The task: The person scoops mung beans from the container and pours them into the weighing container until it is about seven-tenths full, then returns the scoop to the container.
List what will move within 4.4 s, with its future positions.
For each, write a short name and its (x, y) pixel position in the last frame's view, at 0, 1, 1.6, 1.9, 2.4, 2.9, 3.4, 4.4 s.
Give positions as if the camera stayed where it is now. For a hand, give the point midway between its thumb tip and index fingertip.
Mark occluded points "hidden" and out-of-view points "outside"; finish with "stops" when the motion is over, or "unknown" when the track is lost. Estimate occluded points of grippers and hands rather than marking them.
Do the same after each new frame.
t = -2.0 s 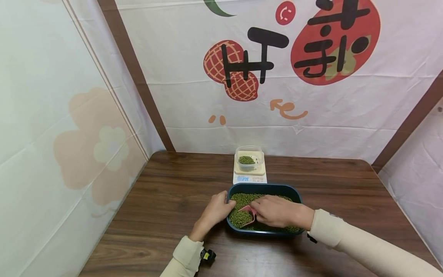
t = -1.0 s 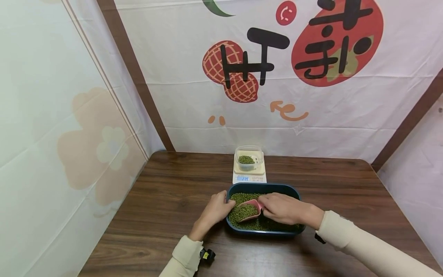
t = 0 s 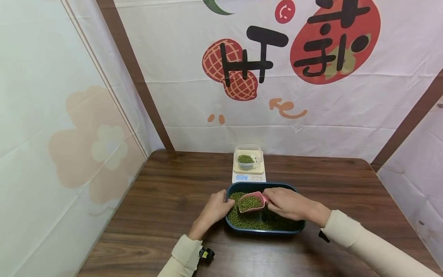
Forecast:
pink plastic scoop: (253, 202) (257, 186) (258, 172) (260, 169) (261, 163) (262, 157) stops
right hand: (258, 202) (262, 189) (262, 175) (263, 173) (264, 168) (265, 162) (264, 160) (265, 158)

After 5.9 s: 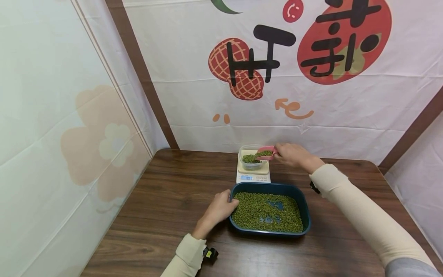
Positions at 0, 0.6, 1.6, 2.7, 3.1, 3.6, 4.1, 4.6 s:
pink plastic scoop: (266, 153) (267, 153) (267, 152) (266, 154) (268, 156) (270, 167) (272, 179) (279, 190)
right hand: (268, 155) (268, 154) (268, 153) (269, 156) (272, 159) (276, 170) (278, 181) (284, 190)

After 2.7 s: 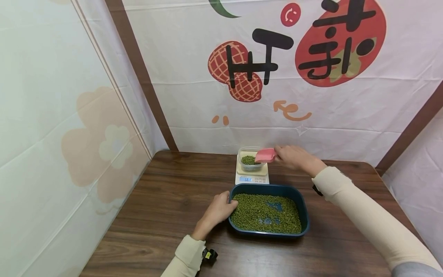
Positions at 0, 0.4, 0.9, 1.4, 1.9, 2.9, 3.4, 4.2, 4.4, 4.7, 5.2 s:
pink plastic scoop: (265, 155) (267, 157) (268, 168) (271, 179) (278, 190) (281, 202) (276, 204) (271, 204) (269, 204) (267, 204) (264, 204)
right hand: (268, 157) (271, 160) (274, 171) (277, 181) (282, 190) (285, 202) (279, 203) (273, 203) (271, 203) (269, 203) (265, 204)

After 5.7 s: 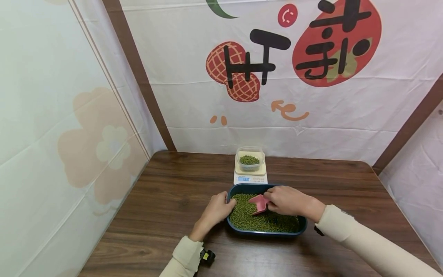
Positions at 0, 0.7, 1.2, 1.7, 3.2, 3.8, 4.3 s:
pink plastic scoop: (259, 204) (254, 204) (249, 206) (246, 208) (243, 209) (245, 207) (248, 203)
right hand: (260, 203) (254, 204) (250, 206) (247, 208) (246, 207) (249, 206) (254, 203)

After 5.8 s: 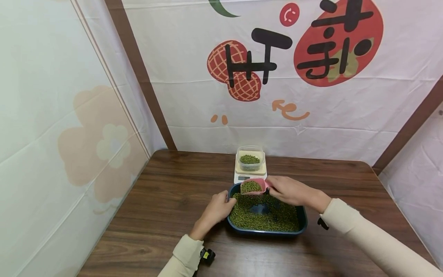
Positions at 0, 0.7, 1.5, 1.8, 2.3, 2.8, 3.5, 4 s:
pink plastic scoop: (253, 186) (255, 177) (258, 163) (259, 161) (261, 157) stops
right hand: (259, 189) (261, 180) (262, 169) (261, 165) (264, 162) (265, 158) stops

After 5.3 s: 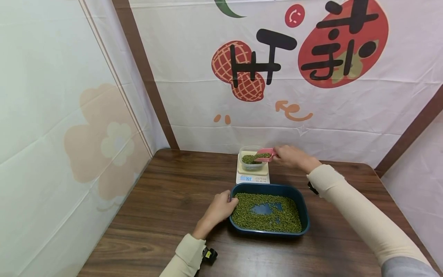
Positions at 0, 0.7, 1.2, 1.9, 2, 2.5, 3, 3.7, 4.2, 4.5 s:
pink plastic scoop: (264, 155) (264, 155) (264, 155) (264, 155) (264, 154) (265, 155) (265, 156) (268, 160) (269, 166) (270, 172)
right hand: (265, 157) (265, 157) (265, 157) (266, 156) (266, 156) (266, 157) (267, 158) (271, 163) (273, 169) (274, 175)

